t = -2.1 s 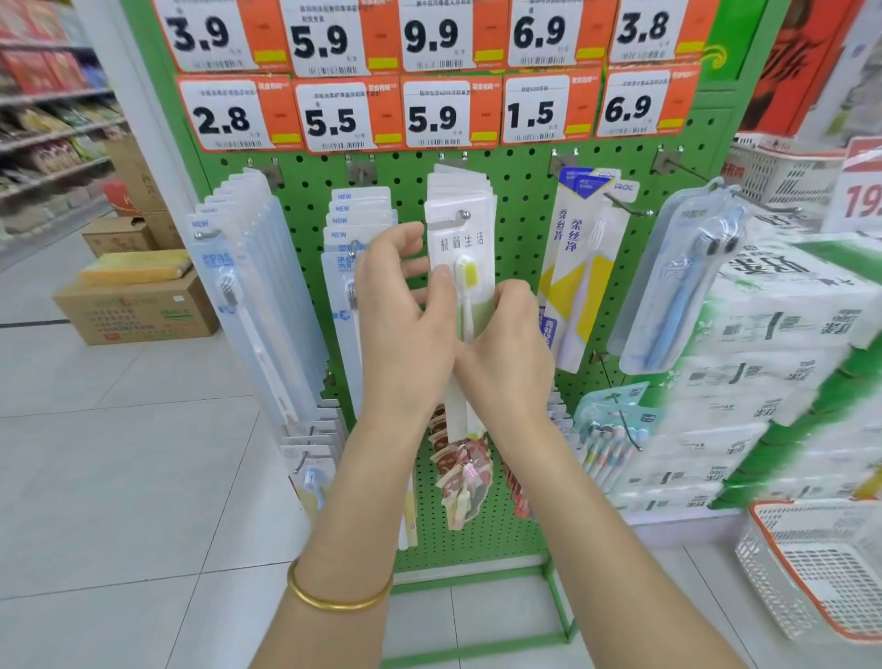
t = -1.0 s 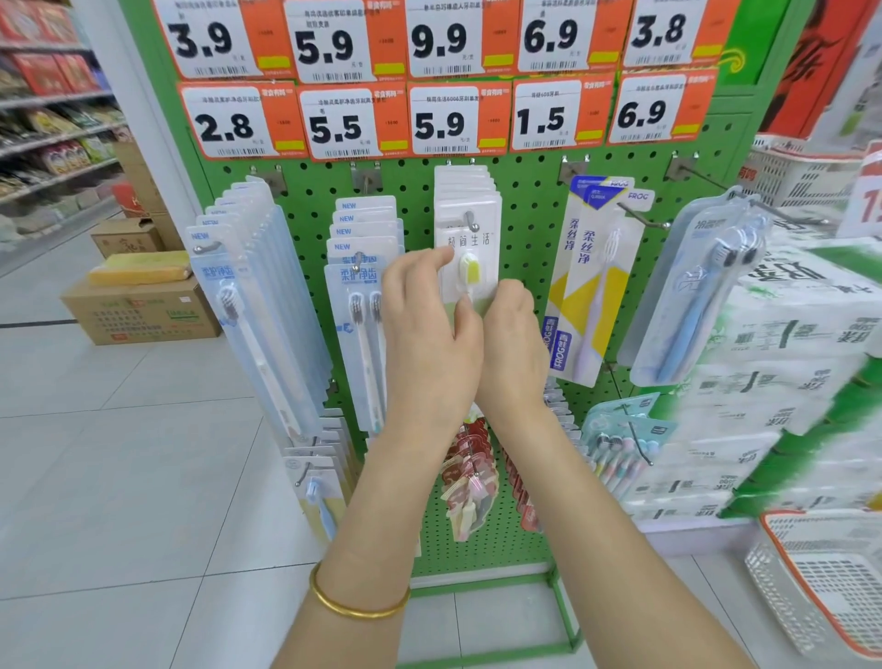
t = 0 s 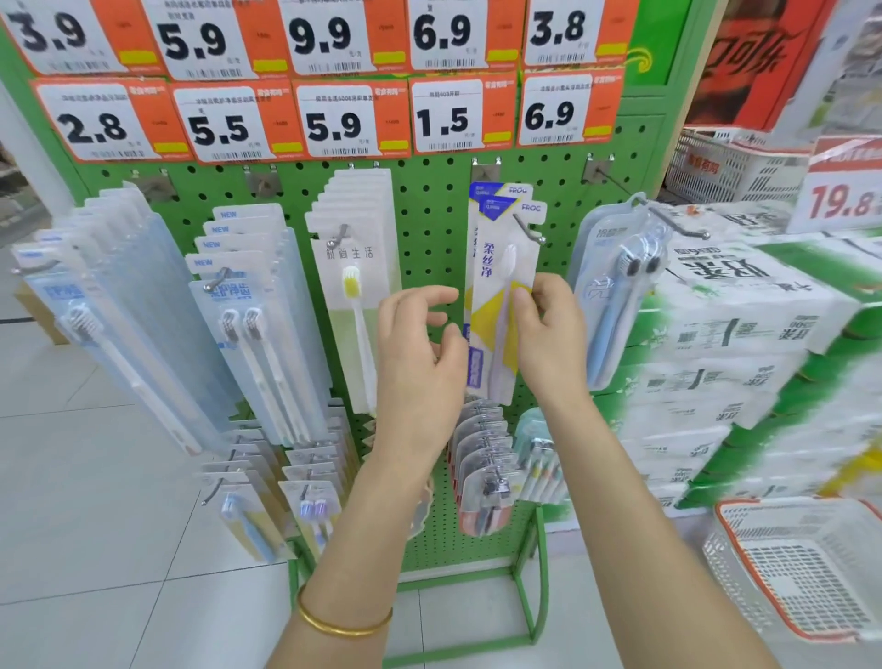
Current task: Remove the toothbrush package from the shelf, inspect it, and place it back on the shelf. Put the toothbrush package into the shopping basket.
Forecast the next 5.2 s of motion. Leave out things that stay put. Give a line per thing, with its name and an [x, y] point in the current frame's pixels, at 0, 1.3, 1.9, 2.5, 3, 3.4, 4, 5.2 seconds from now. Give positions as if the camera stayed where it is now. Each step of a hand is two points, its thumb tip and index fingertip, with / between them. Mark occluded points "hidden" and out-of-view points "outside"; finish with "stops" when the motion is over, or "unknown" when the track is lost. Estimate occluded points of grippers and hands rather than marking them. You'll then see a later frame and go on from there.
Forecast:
yellow and white FROG toothbrush package: [502, 303] [569, 506] [535, 548] [597, 551] [864, 633] outside outside [756, 570]
left hand: [446, 325]/[459, 288] [593, 484]/[587, 463] [502, 469]/[520, 473] [585, 506]/[583, 483] [822, 553]/[831, 554] outside outside [785, 573]/[787, 568]
right hand: [520, 288]/[515, 289] [576, 501]/[566, 492] [533, 509]/[541, 491] [598, 521]/[610, 504] [881, 620]/outside outside outside [772, 593]/[764, 589]

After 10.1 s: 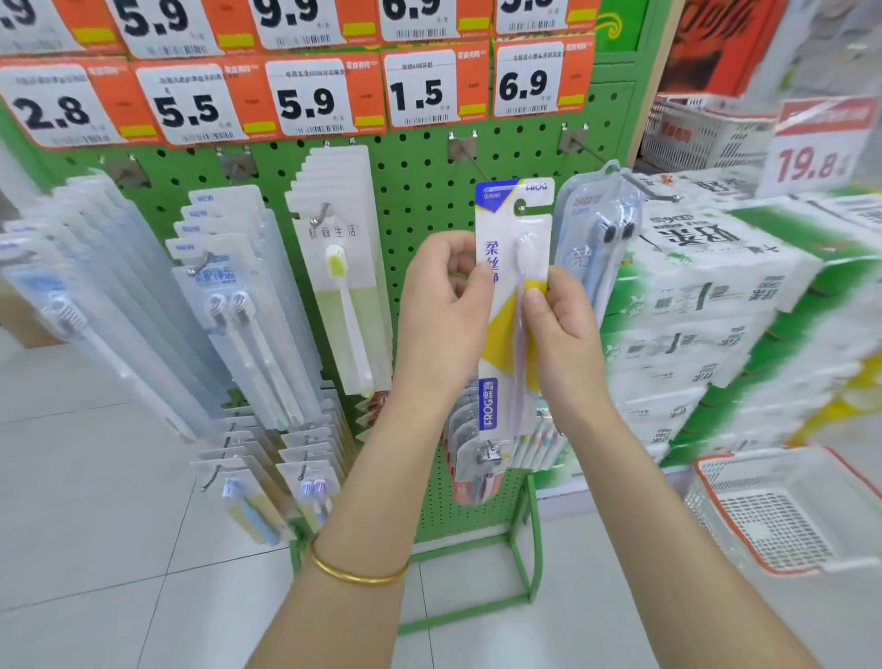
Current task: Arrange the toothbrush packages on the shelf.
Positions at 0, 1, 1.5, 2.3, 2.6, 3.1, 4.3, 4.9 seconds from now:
yellow and white FROG toothbrush package: [511, 310] [478, 419] [515, 417] [529, 372] [505, 386] [512, 397] [493, 305] [477, 266]
left hand: [482, 259]/[493, 239] [442, 329]/[475, 348] [531, 414]/[535, 402] [551, 481]/[509, 390] [576, 462]/[532, 400] [524, 452]/[516, 465] [483, 287]/[490, 264] [475, 288]/[455, 248]
right hand: [523, 287]/[512, 272] [516, 404]/[512, 420] [538, 407]/[524, 414] [553, 391]/[538, 400] [546, 413]/[524, 417] [537, 417]/[534, 404] [522, 302]/[517, 304] [499, 263]/[494, 262]

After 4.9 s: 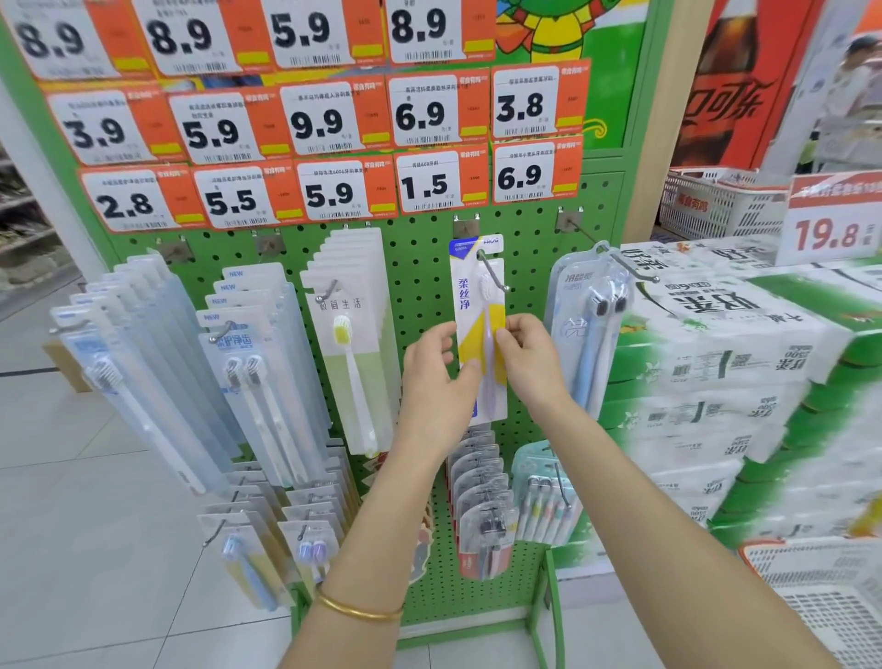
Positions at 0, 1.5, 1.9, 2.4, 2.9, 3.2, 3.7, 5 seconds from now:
yellow and white FROG toothbrush package: [481, 331] [453, 324] stops
light blue twin toothbrush package: [588, 335] [598, 359] [626, 389] [675, 438] [679, 607] [681, 624] [692, 581] [642, 544]
left hand: [471, 355]/[454, 317] [579, 360]/[552, 331] [612, 366]/[589, 344] [656, 393]/[644, 367] [662, 520]/[594, 479] [709, 626]/[629, 543] outside/[682, 561] [650, 530]/[654, 533]
right hand: [499, 330]/[494, 329] [620, 346]/[622, 368] [656, 366]/[627, 381] [707, 409]/[673, 410] [688, 560]/[677, 567] [682, 574]/[683, 580] [697, 538]/[706, 552] [670, 540]/[659, 534]

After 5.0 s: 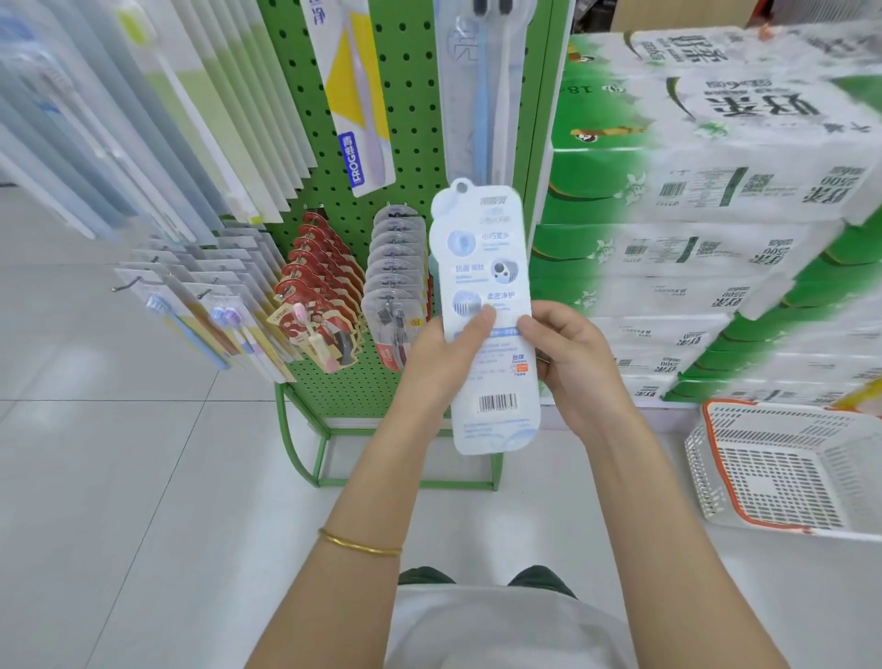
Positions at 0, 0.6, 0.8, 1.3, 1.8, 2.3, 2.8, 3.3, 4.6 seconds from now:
light blue twin toothbrush package: [485, 320] [483, 334] [488, 328] [472, 263] [504, 232] [487, 126] [485, 98] [480, 75] [489, 115]
light blue twin toothbrush package: [481, 69] [481, 69] [481, 69] [481, 69] [481, 69] [481, 69] hidden hidden [406, 18]
left hand: [493, 306]/[499, 311] [460, 210]/[471, 229] [460, 219]/[465, 226] [497, 233]/[476, 211] [504, 191]/[495, 183] [421, 98]/[457, 119] [400, 105]/[422, 124] [400, 111]/[419, 117] [395, 105]/[412, 108]
right hand: [517, 321]/[506, 314] [515, 337]/[511, 330] [521, 326]/[511, 319] [487, 310]/[486, 276] [522, 261]/[525, 243] [507, 165]/[502, 150] [497, 133]/[499, 124] [485, 124]/[545, 88] [471, 117]/[480, 94]

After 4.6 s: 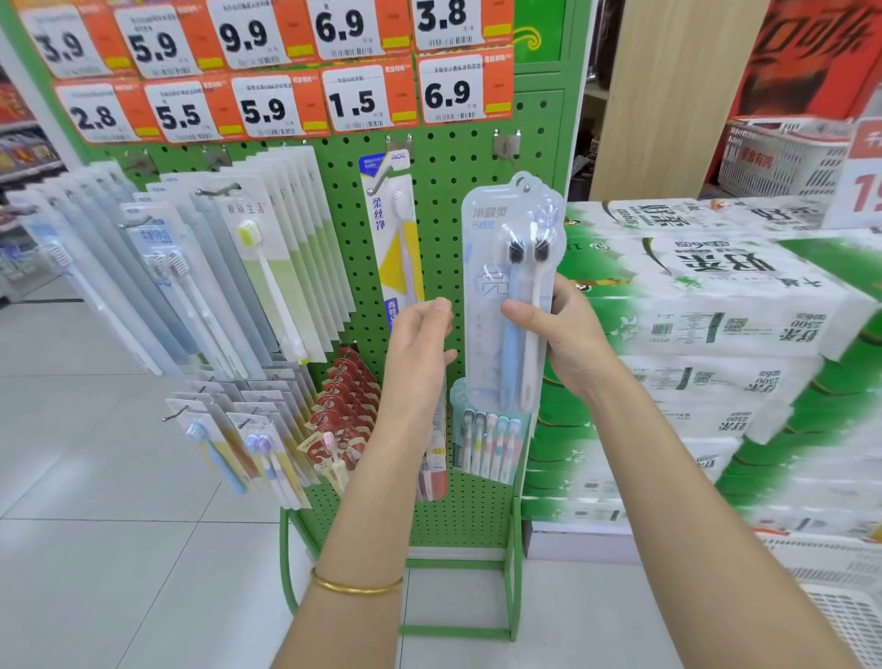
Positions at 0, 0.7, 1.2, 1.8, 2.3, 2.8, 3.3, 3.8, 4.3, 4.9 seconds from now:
light blue twin toothbrush package: [511, 301] [525, 317] [513, 305] [513, 297] [507, 300] [499, 264] [501, 248] stops
light blue twin toothbrush package: [471, 283] [481, 299] [446, 310] [424, 321] [417, 321] [406, 323] [434, 362] [518, 448] [549, 465] [581, 453]
left hand: [441, 297]/[454, 299] [476, 284]/[488, 284] [416, 279]/[443, 295] [385, 295]/[407, 328] [380, 295]/[406, 318] [371, 300]/[400, 317] [397, 323]/[418, 332] [497, 345]/[459, 336] [571, 448]/[518, 389] [548, 551]/[558, 456]
right hand: [500, 306]/[502, 281] [516, 336]/[505, 306] [511, 304]/[497, 287] [508, 300]/[495, 285] [504, 297]/[491, 283] [491, 255]/[484, 253] [538, 271]/[548, 253] [533, 430]/[536, 462] [561, 430]/[564, 448] [604, 412]/[582, 420]

